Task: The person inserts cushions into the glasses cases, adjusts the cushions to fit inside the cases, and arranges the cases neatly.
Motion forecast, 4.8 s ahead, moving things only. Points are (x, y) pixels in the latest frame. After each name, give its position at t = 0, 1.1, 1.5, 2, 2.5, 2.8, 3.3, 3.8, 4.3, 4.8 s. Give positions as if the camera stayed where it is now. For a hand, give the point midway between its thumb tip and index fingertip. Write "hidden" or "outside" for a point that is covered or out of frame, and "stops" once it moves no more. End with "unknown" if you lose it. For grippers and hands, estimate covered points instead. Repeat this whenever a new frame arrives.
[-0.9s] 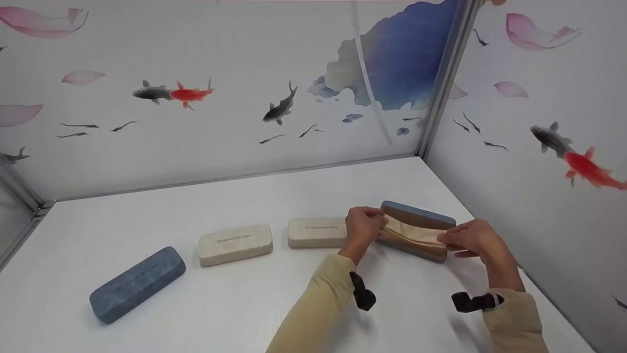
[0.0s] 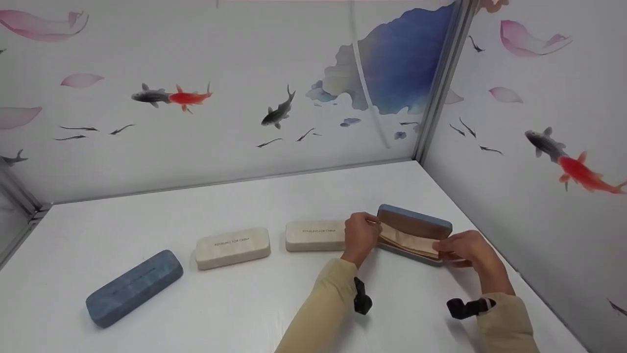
left hand: (383, 224) (380, 208) (391, 208) (393, 214) (390, 215) (388, 216) (387, 218) stops
right hand: (438, 249) (449, 240) (455, 223) (448, 225) (443, 230) (441, 233) (438, 233) (439, 238) stops

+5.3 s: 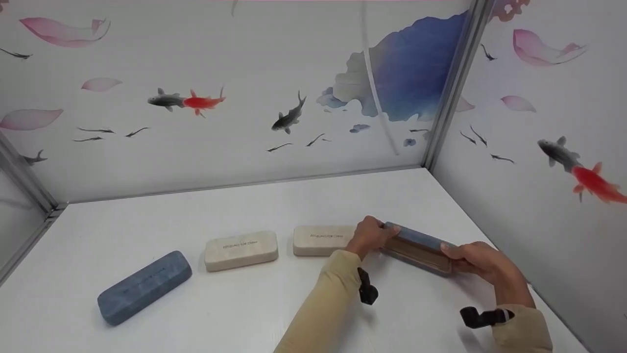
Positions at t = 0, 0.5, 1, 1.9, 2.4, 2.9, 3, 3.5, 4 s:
left hand: (397, 233) (394, 232) (392, 231) (393, 236) (392, 237) (392, 239) (391, 238) (384, 227) (373, 222)
right hand: (449, 251) (448, 253) (447, 254) (451, 254) (450, 258) (451, 261) (450, 261) (447, 247) (411, 235)

